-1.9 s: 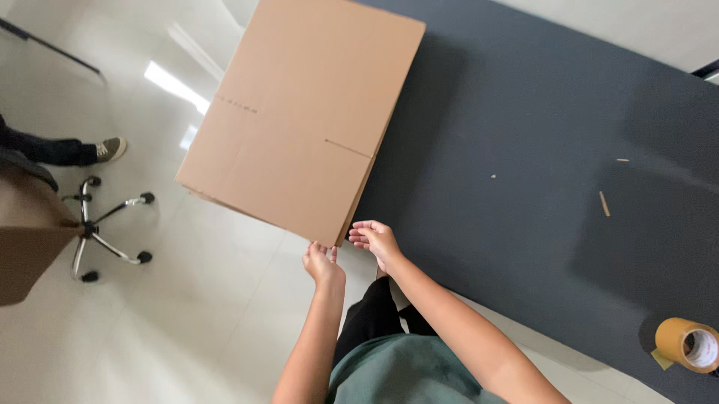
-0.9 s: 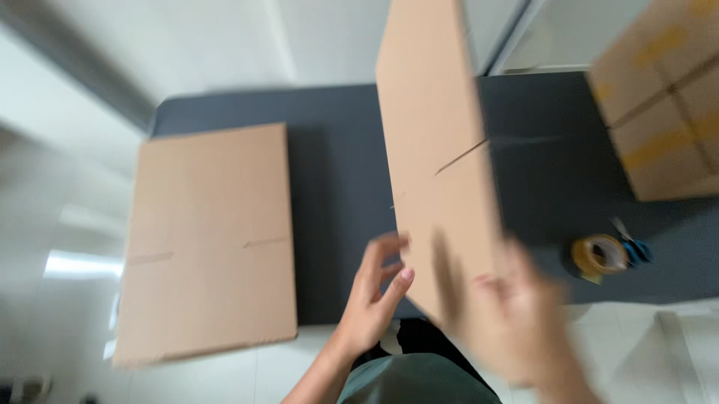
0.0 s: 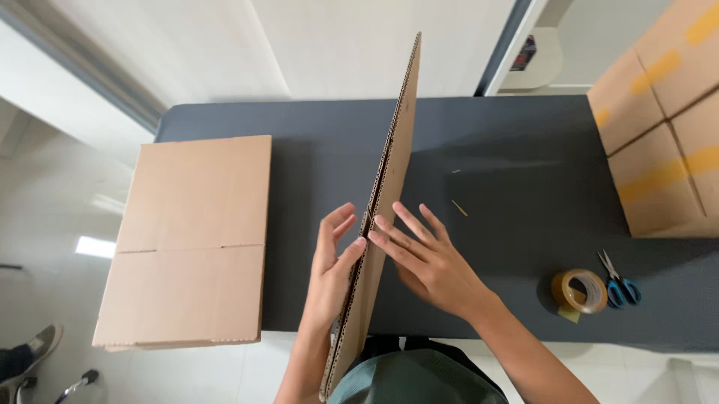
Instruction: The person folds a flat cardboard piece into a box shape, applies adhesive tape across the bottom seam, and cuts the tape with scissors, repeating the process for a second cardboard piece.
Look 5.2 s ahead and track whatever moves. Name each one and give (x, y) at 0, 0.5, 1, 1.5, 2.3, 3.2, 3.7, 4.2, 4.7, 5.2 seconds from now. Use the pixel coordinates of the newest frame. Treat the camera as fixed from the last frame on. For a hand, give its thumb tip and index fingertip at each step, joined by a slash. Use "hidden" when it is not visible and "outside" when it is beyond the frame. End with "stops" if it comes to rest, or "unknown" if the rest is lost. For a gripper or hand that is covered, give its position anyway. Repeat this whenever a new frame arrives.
brown cardboard box: (379, 213) (371, 216) (394, 233) (418, 224) (423, 227) (416, 221) (413, 225) (409, 218) stops
left hand: (362, 241)/(352, 207) (343, 235)/(332, 217) (248, 199)/(254, 207) (289, 170)/(291, 171) (369, 259)/(358, 199) (368, 273)/(349, 204) (280, 304)/(347, 269) (319, 242)/(340, 247) (344, 254)/(354, 210) (445, 272)/(432, 227)
right hand: (394, 259)/(367, 241) (386, 257)/(370, 238) (440, 302)/(430, 298) (446, 291)/(440, 295) (440, 286)/(443, 290) (475, 244)/(463, 217) (476, 240)/(462, 222) (494, 228)/(464, 235) (484, 231)/(493, 195) (446, 166)/(461, 120)

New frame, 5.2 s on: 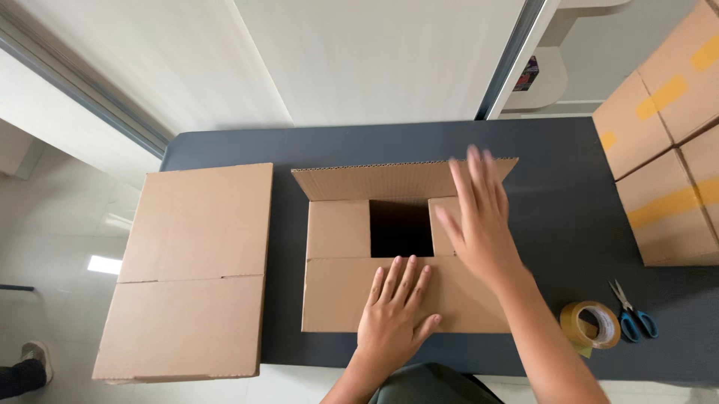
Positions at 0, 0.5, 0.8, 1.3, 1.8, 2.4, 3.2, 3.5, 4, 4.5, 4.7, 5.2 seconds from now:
left hand: (441, 315)/(427, 268) (440, 318)/(421, 274) (427, 314)/(419, 274) (402, 298)/(386, 258) (403, 294)/(388, 257) (402, 292)/(388, 257) (404, 294)/(390, 255) (401, 292)/(376, 252) (347, 272)/(313, 243) stops
right hand: (439, 208)/(452, 163) (422, 263)/(400, 246) (424, 260)/(401, 244) (427, 258)/(416, 247) (424, 264)/(410, 246) (427, 264)/(415, 249) (423, 272)/(411, 252) (428, 270)/(414, 253) (439, 279)/(436, 248) (488, 279)/(517, 242) (507, 275)/(514, 247) (595, 349)/(599, 327)

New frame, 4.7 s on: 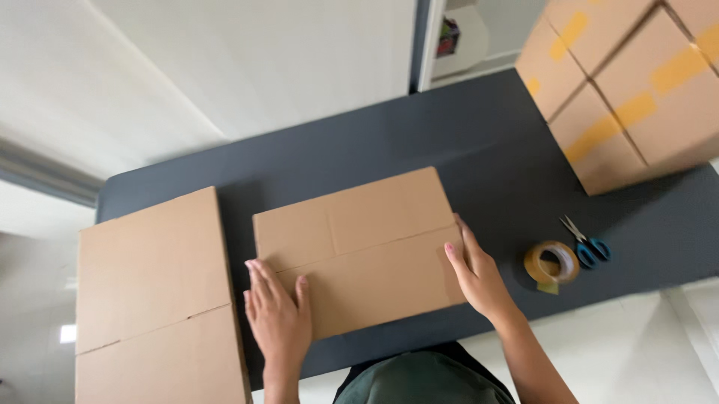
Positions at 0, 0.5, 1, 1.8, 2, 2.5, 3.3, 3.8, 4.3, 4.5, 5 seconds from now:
roll of brown packing tape: (552, 263) (551, 265) (546, 256) (358, 234) (334, 227) (365, 248) (303, 238) (321, 236) (327, 240) stops
left hand: (302, 280)/(256, 262) (302, 279)/(255, 264) (299, 279)/(256, 261) (337, 275)/(344, 253) (318, 269)/(327, 258) (277, 259)/(294, 246) (299, 274)/(269, 231) (290, 263)/(281, 238) (298, 256)/(288, 245) (300, 257)/(292, 247) (296, 258)/(291, 254)
right hand: (449, 244)/(454, 214) (557, 285)/(556, 264) (563, 270)/(554, 265) (378, 263)/(381, 241) (373, 219)/(353, 217) (373, 187)/(367, 228) (331, 224)/(304, 208) (319, 250)/(329, 206) (340, 256)/(339, 230) (341, 259)/(340, 234) (343, 265)/(340, 243)

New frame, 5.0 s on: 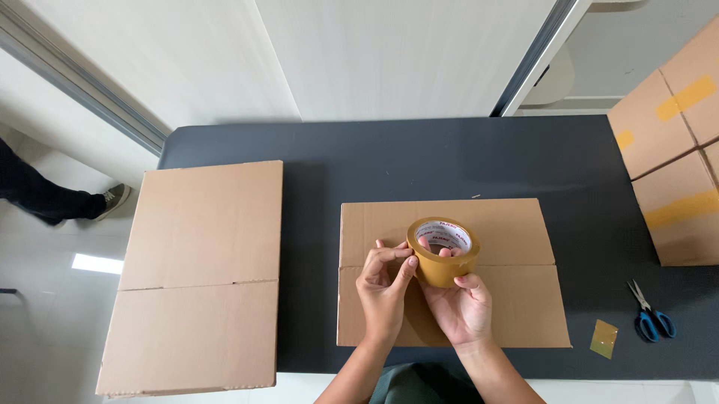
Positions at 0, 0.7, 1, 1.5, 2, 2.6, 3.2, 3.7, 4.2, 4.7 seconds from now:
roll of brown packing tape: (443, 250) (442, 251) (443, 253) (441, 254) (441, 255) (443, 250) (439, 252) (438, 253) (437, 252) (417, 256)
left hand: (415, 260)/(410, 254) (412, 260)/(409, 255) (413, 261)/(410, 258) (409, 260)/(407, 256) (410, 263)/(401, 258) (413, 262)/(415, 263) (407, 261)/(406, 257) (403, 259)/(399, 248) (399, 257)/(399, 255) (372, 248)/(379, 252)
right hand: (454, 279)/(456, 256) (452, 282)/(452, 259) (453, 282)/(454, 261) (449, 284)/(452, 264) (448, 286)/(451, 265) (450, 279)/(453, 259) (445, 282)/(448, 262) (445, 282)/(448, 260) (439, 282)/(442, 260) (440, 282)/(468, 275)

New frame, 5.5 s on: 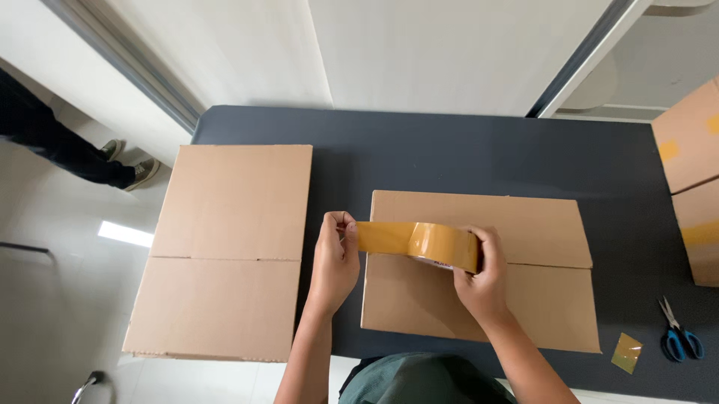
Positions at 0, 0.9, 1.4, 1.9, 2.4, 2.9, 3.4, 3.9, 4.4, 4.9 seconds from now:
brown cardboard box: (477, 266) (477, 266) (477, 266) (477, 266) (477, 266) (476, 266) (481, 263) (491, 267) stops
roll of brown packing tape: (445, 247) (449, 258) (445, 260) (445, 259) (444, 257) (445, 257) (448, 255) (618, 270) (662, 284) outside
left hand: (349, 225)/(354, 227) (310, 238)/(311, 242) (339, 246)/(340, 250) (360, 251)/(364, 255) (353, 257)/(350, 246) (368, 274)/(362, 245) (454, 292)/(400, 229) (468, 294)/(406, 223) (470, 292)/(413, 225) (469, 289)/(407, 221)
right hand: (461, 250)/(464, 229) (474, 246)/(454, 234) (470, 247)/(452, 235) (475, 259)/(454, 237) (471, 261)/(452, 234) (471, 256)/(451, 235) (469, 258)/(452, 231) (631, 278)/(625, 243) (669, 283)/(667, 259) outside

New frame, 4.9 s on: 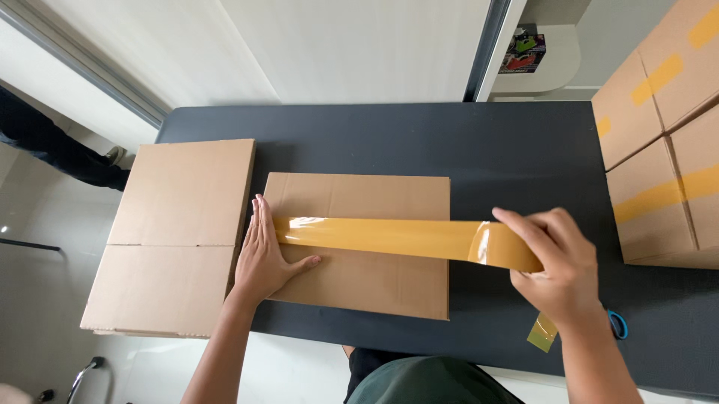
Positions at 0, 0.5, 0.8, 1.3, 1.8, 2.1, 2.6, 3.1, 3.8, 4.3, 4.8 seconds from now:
brown cardboard box: (354, 241) (355, 242) (353, 242) (352, 244) (350, 243) (349, 242) (382, 213) (359, 186) stops
roll of brown packing tape: (506, 246) (505, 241) (499, 247) (485, 253) (471, 256) (475, 261) (446, 329) (383, 300) (393, 303) (401, 298) (399, 294)
blue-handled scissors: (617, 323) (617, 323) (617, 323) (617, 323) (617, 323) (617, 323) (617, 323) (617, 323) (617, 323) (601, 309) (559, 274)
left hand: (322, 259)/(262, 198) (321, 260)/(267, 200) (326, 263)/(272, 202) (326, 261)/(274, 203) (456, 299)/(412, 221) (449, 288)/(462, 231) (418, 320)/(454, 302) (382, 314)/(367, 295) (388, 299)/(384, 296) (393, 296)/(380, 280) (390, 293)/(376, 281)
right hand: (536, 249)/(502, 214) (535, 247)/(501, 210) (515, 244)/(496, 224) (500, 251)/(484, 229) (484, 255)/(472, 232) (485, 261)/(479, 239) (433, 357)/(458, 330) (389, 322)/(389, 308) (427, 301)/(423, 293) (597, 331)/(615, 324) (556, 295)/(560, 284)

